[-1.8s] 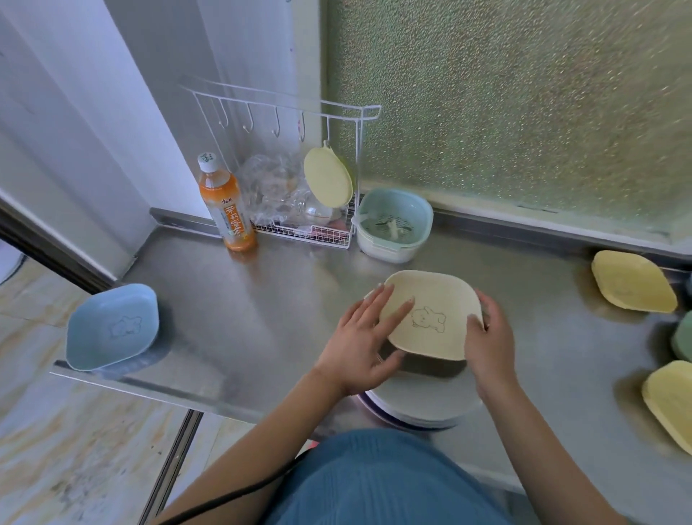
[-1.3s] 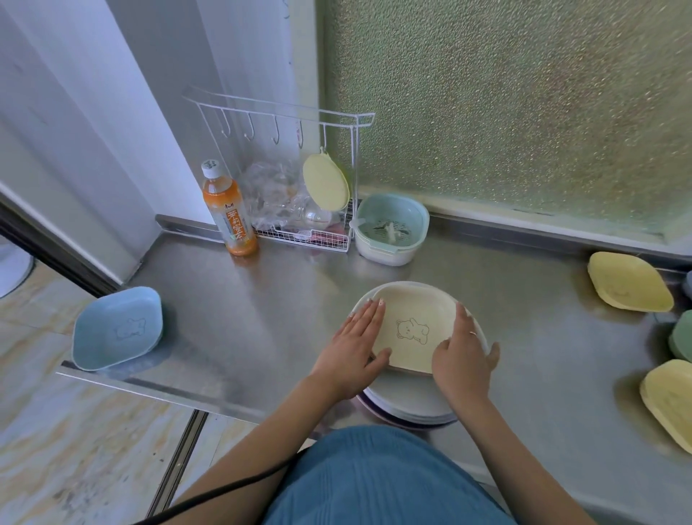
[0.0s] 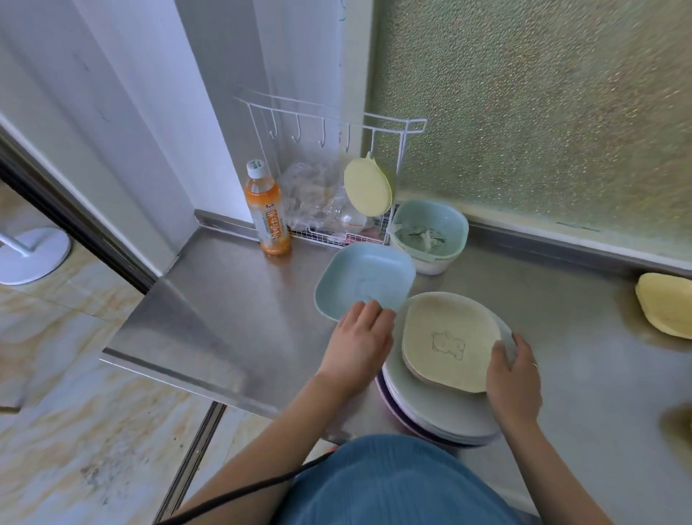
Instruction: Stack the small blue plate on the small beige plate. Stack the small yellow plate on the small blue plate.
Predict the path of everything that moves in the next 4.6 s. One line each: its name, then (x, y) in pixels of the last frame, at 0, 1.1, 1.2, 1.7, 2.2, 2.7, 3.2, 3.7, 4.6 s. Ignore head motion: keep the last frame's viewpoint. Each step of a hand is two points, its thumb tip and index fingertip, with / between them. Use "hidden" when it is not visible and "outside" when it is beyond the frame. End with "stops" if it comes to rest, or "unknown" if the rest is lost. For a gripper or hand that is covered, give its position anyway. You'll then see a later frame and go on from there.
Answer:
small light blue square plate: (365, 284) (453, 341) (453, 341) (472, 342) (595, 356) (653, 370) (653, 370) (653, 370) hidden
stack of large round plates: (449, 370) (449, 370) (449, 370) (464, 370) (582, 384) (639, 397) (652, 403) stops
small yellow square plate: outside outside outside outside outside outside outside outside (598, 361)
left hand: (382, 330)/(384, 327) (423, 337)/(413, 294) (427, 325)/(398, 288) (429, 318)/(412, 298) (551, 331)/(516, 308) (599, 348)/(566, 324) (615, 363)/(595, 340) (626, 367)/(594, 336) (599, 340)/(592, 310)
right hand: (503, 342)/(516, 332) (491, 331)/(493, 298) (496, 324)/(502, 301) (539, 364)/(548, 350) (662, 372)/(659, 359) outside outside outside outside

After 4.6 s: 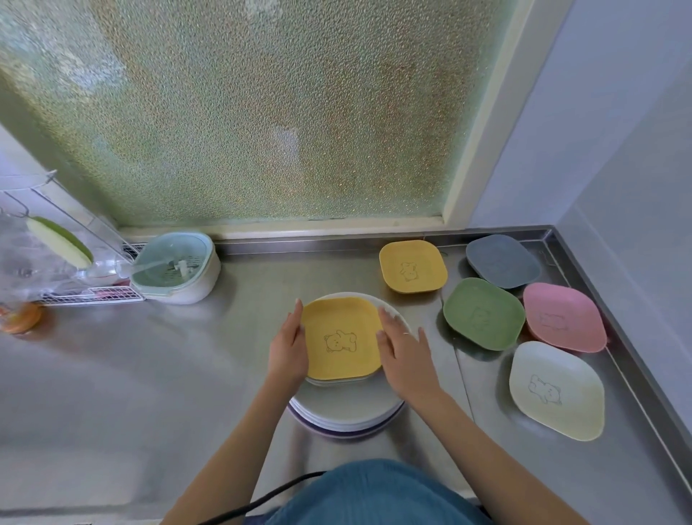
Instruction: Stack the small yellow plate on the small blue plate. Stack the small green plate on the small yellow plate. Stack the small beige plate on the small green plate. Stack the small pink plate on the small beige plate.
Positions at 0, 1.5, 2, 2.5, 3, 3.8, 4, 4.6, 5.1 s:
small green square plate: (483, 314) (338, 342) (345, 342) (362, 354) stops
small beige square plate: (557, 391) (557, 391) (557, 391) (543, 391) (385, 290) (344, 334) stops
small pink square plate: (564, 317) (564, 317) (564, 317) (564, 317) (564, 317) (564, 317) (564, 317) (528, 331) (393, 292)
left hand: (298, 325)/(298, 299) (297, 309)/(278, 293) (298, 341)/(300, 300) (300, 344)/(302, 300) (304, 333)/(306, 300) (304, 323)/(310, 295) (301, 324)/(310, 296) (304, 323)/(311, 295) (304, 318)/(311, 296)
right hand: (382, 330)/(381, 305) (347, 344)/(347, 311) (381, 330)/(384, 299) (511, 409)/(508, 382) (376, 334)/(361, 307) (425, 313)/(421, 295) (495, 330)/(510, 307) (506, 354)/(499, 338) (413, 338)/(393, 319)

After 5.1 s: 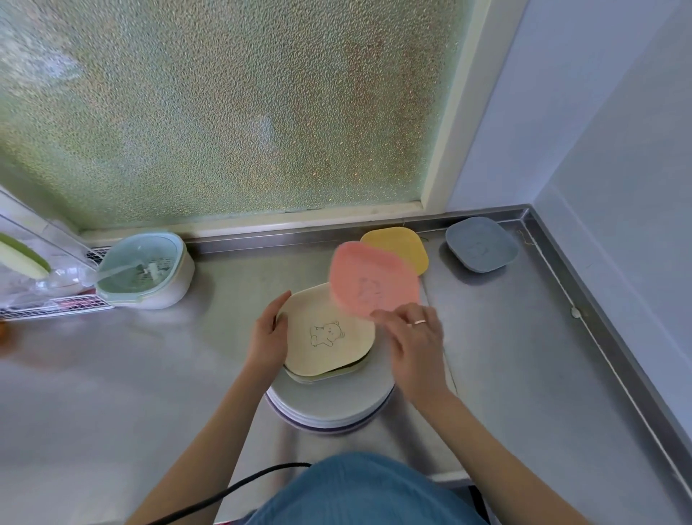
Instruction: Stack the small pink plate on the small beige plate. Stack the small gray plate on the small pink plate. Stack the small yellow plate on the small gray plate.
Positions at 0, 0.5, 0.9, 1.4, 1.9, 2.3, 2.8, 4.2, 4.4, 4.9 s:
small pink square plate: (374, 281) (323, 328) (327, 331) (321, 350) (321, 350) (321, 350) (321, 350) hidden hidden hidden
small gray square plate: (481, 245) (481, 245) (481, 245) (481, 245) (465, 261) (452, 263) (321, 325) (327, 329) (327, 329) hidden
small yellow square plate: (398, 249) (398, 249) (398, 249) (398, 249) (398, 249) (398, 249) (398, 249) (397, 275) (396, 255) (319, 327)
left hand: (284, 315)/(290, 292) (268, 295)/(283, 288) (286, 300)/(290, 289) (278, 305)/(289, 318) (280, 304)/(291, 317) (280, 310)/(290, 324) (268, 314)/(287, 305) (284, 312)/(296, 296) (282, 311)/(295, 296) (274, 306)/(282, 290)
right hand: (395, 328)/(375, 311) (342, 357)/(335, 352) (339, 328)/(355, 289) (443, 268)/(459, 251) (457, 286)/(455, 282) (446, 292)/(438, 287) (345, 369)/(331, 361) (409, 300)/(402, 299) (408, 285)/(397, 280) (337, 355)/(331, 348)

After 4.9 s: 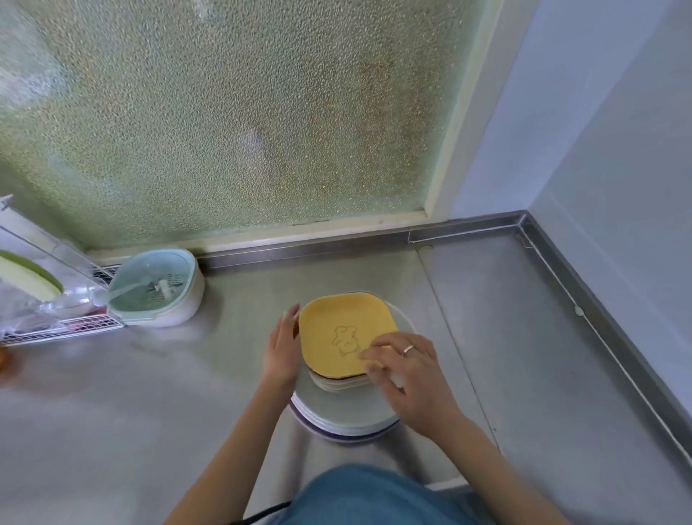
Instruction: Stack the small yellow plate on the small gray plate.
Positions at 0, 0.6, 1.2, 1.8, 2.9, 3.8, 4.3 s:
stack of large round plates: (353, 375) (353, 375) (355, 371) (303, 344) (246, 301) (232, 297) (232, 297)
small yellow square plate: (347, 334) (348, 333) (350, 334) (293, 315) (250, 268) stops
left hand: (298, 317)/(303, 300) (304, 320)/(304, 297) (303, 369)/(296, 362) (263, 354)/(246, 351) (207, 309)/(198, 292) (192, 270)/(192, 267) (194, 269)/(173, 258)
right hand: (369, 361)/(360, 354) (380, 315)/(380, 290) (417, 353)/(401, 348) (357, 326)/(353, 321) (296, 298)/(311, 284) (286, 266)/(288, 270) (267, 276)/(289, 259)

